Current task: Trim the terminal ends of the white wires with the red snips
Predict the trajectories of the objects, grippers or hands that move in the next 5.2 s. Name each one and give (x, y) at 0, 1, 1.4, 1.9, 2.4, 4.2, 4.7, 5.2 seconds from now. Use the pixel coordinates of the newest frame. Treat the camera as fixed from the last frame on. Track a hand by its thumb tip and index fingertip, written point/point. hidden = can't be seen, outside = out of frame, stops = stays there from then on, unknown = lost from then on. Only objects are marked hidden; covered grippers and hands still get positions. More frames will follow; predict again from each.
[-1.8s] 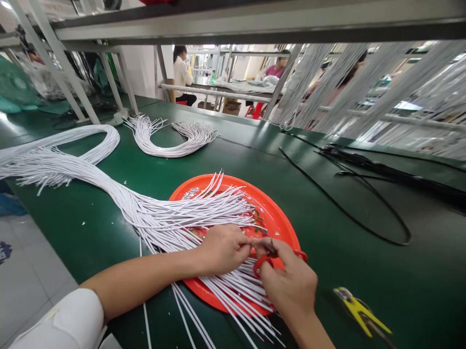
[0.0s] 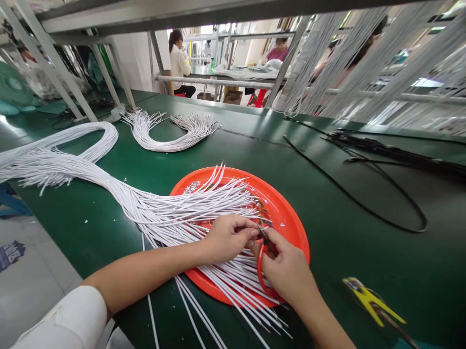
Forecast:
red-handled snips: (264, 249) (285, 249) (283, 248) (284, 248) (286, 247) (277, 248) (284, 249) (292, 251)
white wire: hidden hidden hidden hidden hidden (244, 228) (252, 226) (261, 225)
left hand: (255, 233)/(259, 238) (255, 232)/(261, 235) (255, 233)/(261, 236) (259, 237)/(260, 245) (256, 233)/(259, 234) (233, 220)/(232, 220) unknown
right hand: (253, 239)/(254, 242) (265, 231)/(273, 230) (266, 234)/(272, 234) (268, 233)/(271, 228) (262, 231)/(273, 227) (266, 234)/(270, 225) unknown

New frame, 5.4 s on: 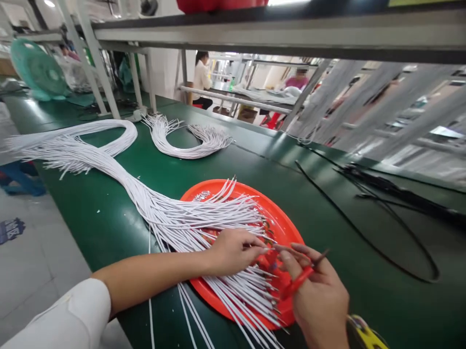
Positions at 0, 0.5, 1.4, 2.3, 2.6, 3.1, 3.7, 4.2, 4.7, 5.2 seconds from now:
red-handled snips: (302, 276) (293, 271) (292, 274) (267, 268) (266, 269) (267, 270) (293, 272) (289, 275) (285, 273) (296, 270)
left hand: (263, 248)/(267, 251) (260, 250)/(264, 257) (262, 247)/(264, 254) (260, 246)/(263, 254) (260, 248)/(263, 257) (260, 247)/(263, 258) (262, 249)/(264, 256) (259, 249)/(264, 257) (262, 254)/(260, 267) (261, 252)/(262, 254)
right hand: (282, 249)/(292, 248) (271, 251)/(278, 251) (273, 250)/(285, 256) (257, 257)/(257, 257) (256, 259)/(258, 261) (257, 259)/(258, 260) (272, 250)/(280, 251) (271, 253)/(279, 260) (275, 260)/(272, 255) (275, 247)/(280, 247)

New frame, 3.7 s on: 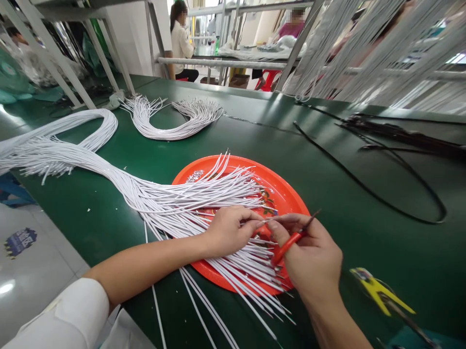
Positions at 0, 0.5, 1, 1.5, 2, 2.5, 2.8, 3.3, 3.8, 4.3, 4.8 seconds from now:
red-handled snips: (293, 239) (290, 242) (286, 241) (297, 237) (283, 239) (295, 231) (299, 229) (294, 226) (294, 227) (307, 238) (298, 238)
white wire: (264, 221) (265, 221) (264, 225) (264, 223) (262, 222) (267, 227) (261, 237) hidden hidden hidden hidden
white wire: hidden hidden hidden hidden hidden hidden hidden (252, 204) (270, 218) (266, 218) (266, 222)
left hand: (260, 221)/(263, 227) (257, 221)/(263, 228) (260, 226)/(259, 239) (259, 224)/(261, 226) (258, 222)/(260, 231) (260, 227)/(263, 232) (257, 237)/(256, 239) (240, 207)/(241, 208) (262, 216)/(267, 211) (258, 222)/(265, 226) (258, 222)/(266, 226)
right hand: (269, 220)/(279, 220) (270, 224)/(279, 229) (274, 229)/(271, 225) (272, 217)/(279, 216) (270, 226)/(271, 219) (280, 217)/(286, 218) (284, 216)/(291, 214) (281, 217)/(285, 213) (282, 216)/(284, 212) (280, 218)/(291, 214) (276, 220)/(287, 224)

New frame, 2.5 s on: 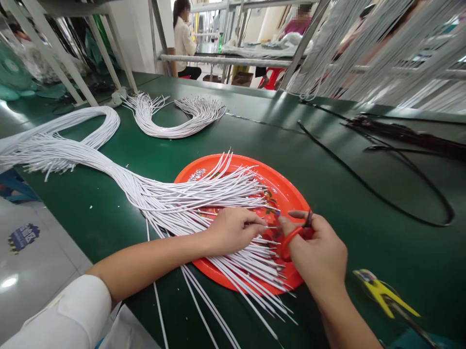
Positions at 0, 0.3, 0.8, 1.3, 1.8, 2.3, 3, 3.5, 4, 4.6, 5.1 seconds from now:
red-handled snips: (298, 231) (302, 230) (297, 226) (297, 227) (310, 238) (302, 238) (289, 236) (271, 241) (270, 242) (298, 239) (287, 240)
white wire: (269, 227) (263, 237) hidden hidden hidden hidden hidden hidden hidden hidden hidden
white wire: hidden hidden (254, 203) (273, 217) (269, 218) stops
left hand: (262, 226)/(265, 232) (259, 237)/(258, 239) (242, 207)/(243, 207) (265, 215)/(270, 211) (261, 222)/(267, 226) (260, 222)/(268, 225) (268, 221)/(267, 224) (264, 221)/(267, 224) (263, 225)/(268, 229) (264, 222)/(266, 224) (262, 223)/(263, 225)
right hand: (283, 217)/(289, 217) (287, 216)/(294, 214) (284, 216)/(288, 213) (284, 216)/(287, 212) (283, 217)/(294, 214) (279, 220)/(290, 224) (272, 224)/(276, 226) (257, 231)/(259, 230) (256, 234)/(258, 232) (273, 219)/(280, 217) (276, 227)/(276, 225)

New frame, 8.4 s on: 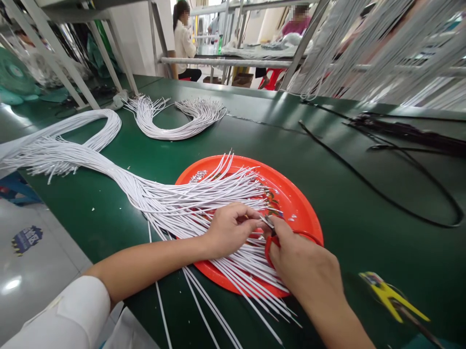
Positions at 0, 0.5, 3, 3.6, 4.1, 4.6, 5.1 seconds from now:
red-handled snips: (274, 238) (276, 238) (318, 233) (317, 235) (312, 236) (311, 232) (305, 235)
white wire: hidden hidden hidden hidden hidden (259, 202) (273, 210)
right hand: (275, 232)/(274, 218) (281, 233)/(271, 217) (306, 212)/(309, 213) (305, 212)/(307, 213) (303, 211)/(304, 213) (300, 211)/(298, 213) (284, 217)/(291, 215)

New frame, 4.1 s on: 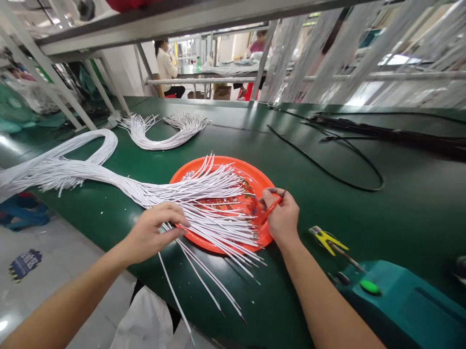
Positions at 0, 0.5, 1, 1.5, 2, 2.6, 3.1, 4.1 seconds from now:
red-handled snips: (272, 207) (271, 204) (268, 207) (263, 214) (267, 210) (265, 211) (251, 215) (267, 209)
white wire: hidden (237, 190) (243, 192) (244, 202) (246, 204) (246, 204) (244, 197) (246, 203)
left hand: (181, 231)/(184, 231) (235, 198)/(232, 198) (238, 195)/(242, 195) (240, 206)/(245, 212) (244, 205)/(248, 211) (245, 207)/(246, 211) (241, 199)/(245, 202) (242, 205)/(245, 210)
right hand: (263, 190)/(267, 192) (261, 190)/(263, 193) (252, 196)/(259, 195) (248, 200)/(255, 199) (249, 199)/(257, 198) (247, 199)/(256, 201) (236, 208)/(239, 209) (250, 198)/(258, 198)

